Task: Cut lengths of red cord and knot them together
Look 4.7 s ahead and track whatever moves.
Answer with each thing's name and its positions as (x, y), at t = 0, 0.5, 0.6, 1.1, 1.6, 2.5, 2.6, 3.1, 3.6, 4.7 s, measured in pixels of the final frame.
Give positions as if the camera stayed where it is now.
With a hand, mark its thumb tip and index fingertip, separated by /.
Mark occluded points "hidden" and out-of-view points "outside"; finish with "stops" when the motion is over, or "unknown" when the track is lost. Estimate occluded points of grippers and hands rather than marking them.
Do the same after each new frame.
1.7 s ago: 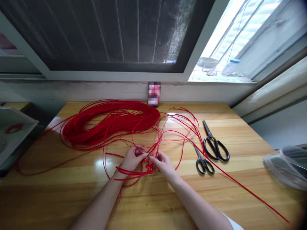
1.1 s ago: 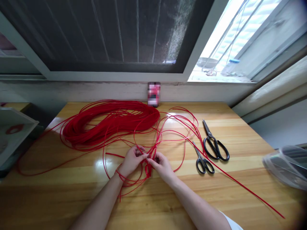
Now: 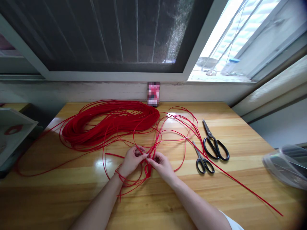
right hand: (148, 158)/(150, 160) (148, 158)/(150, 161) (148, 158)/(150, 160) (147, 158)/(151, 161) (148, 159)/(151, 162) (148, 159)/(151, 161) (148, 159)/(151, 162) (147, 159)/(148, 160) (148, 158)/(147, 157) (152, 153)/(153, 155)

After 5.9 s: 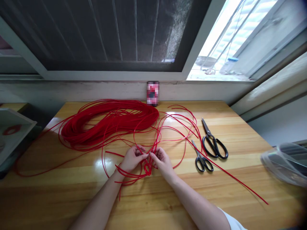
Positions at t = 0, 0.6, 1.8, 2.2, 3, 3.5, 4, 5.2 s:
right hand: (151, 152)/(153, 154) (149, 153)/(152, 156) (156, 144)/(158, 143) (152, 109)/(154, 108) (147, 106)/(151, 104) (156, 145)/(155, 145) (154, 154)/(154, 158) (155, 153)/(156, 159)

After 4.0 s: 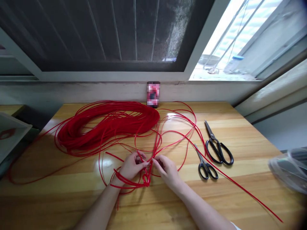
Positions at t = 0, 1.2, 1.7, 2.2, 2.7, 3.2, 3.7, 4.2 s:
left hand: (150, 163)/(145, 158) (149, 164)/(145, 158) (149, 163)/(146, 158) (150, 163)/(146, 158) (146, 156)/(143, 155) (143, 164)/(144, 157) (144, 163)/(142, 158) (145, 161)/(143, 156)
right hand: (154, 161)/(154, 164) (155, 159)/(156, 165) (155, 158)/(156, 165) (155, 159)/(156, 166) (147, 165)/(149, 153) (152, 160)/(149, 157) (149, 165)/(146, 162) (151, 162)/(150, 162)

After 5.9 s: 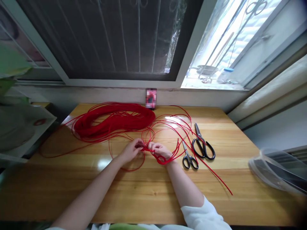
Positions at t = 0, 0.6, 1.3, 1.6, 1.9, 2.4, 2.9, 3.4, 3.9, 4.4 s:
bundle of cut red cords: (146, 148) (150, 148) (147, 148) (145, 148) (144, 146) (143, 148) (144, 140) (138, 150) (147, 145) (144, 148)
left hand: (143, 148)/(144, 145) (142, 153)/(146, 149) (142, 146)/(145, 144) (143, 147)/(147, 144) (137, 143)/(140, 138) (137, 144)/(136, 143) (137, 138)/(136, 145) (127, 155)/(126, 157) (138, 155)/(140, 159) (141, 151)/(142, 152)
right hand: (155, 150)/(154, 153) (158, 148)/(155, 152) (150, 142)/(150, 150) (146, 139)/(148, 145) (147, 140)/(150, 143) (149, 146)/(149, 142) (150, 141)/(147, 142) (146, 148)/(145, 142) (163, 164)/(153, 158) (149, 153)/(147, 153)

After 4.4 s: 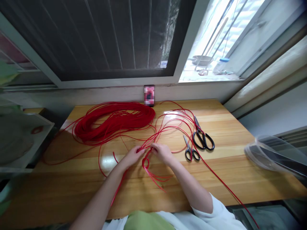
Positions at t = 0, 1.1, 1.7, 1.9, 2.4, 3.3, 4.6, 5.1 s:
bundle of cut red cords: (148, 146) (147, 146) (144, 144) (141, 142) (143, 141) (149, 139) (156, 148) (158, 156)
left hand: (145, 149)/(147, 150) (149, 149)/(149, 147) (142, 140)/(141, 144) (142, 138)/(143, 141) (145, 133)/(145, 136) (150, 142)/(150, 146) unknown
right hand: (153, 150)/(151, 150) (152, 146)/(151, 144) (161, 149)/(155, 154) (152, 162)/(143, 161) (147, 157)/(142, 154) (151, 137)/(147, 134) (219, 116)/(216, 123) unknown

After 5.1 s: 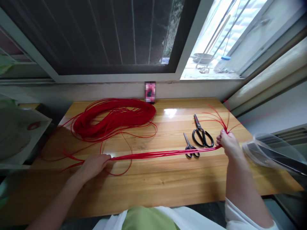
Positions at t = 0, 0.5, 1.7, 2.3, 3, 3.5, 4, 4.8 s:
bundle of cut red cords: (159, 153) (163, 166) (160, 169) (161, 172) stops
loose length of red cord: hidden hidden (159, 138) (153, 128) (134, 136) (144, 134) (141, 133) (141, 130)

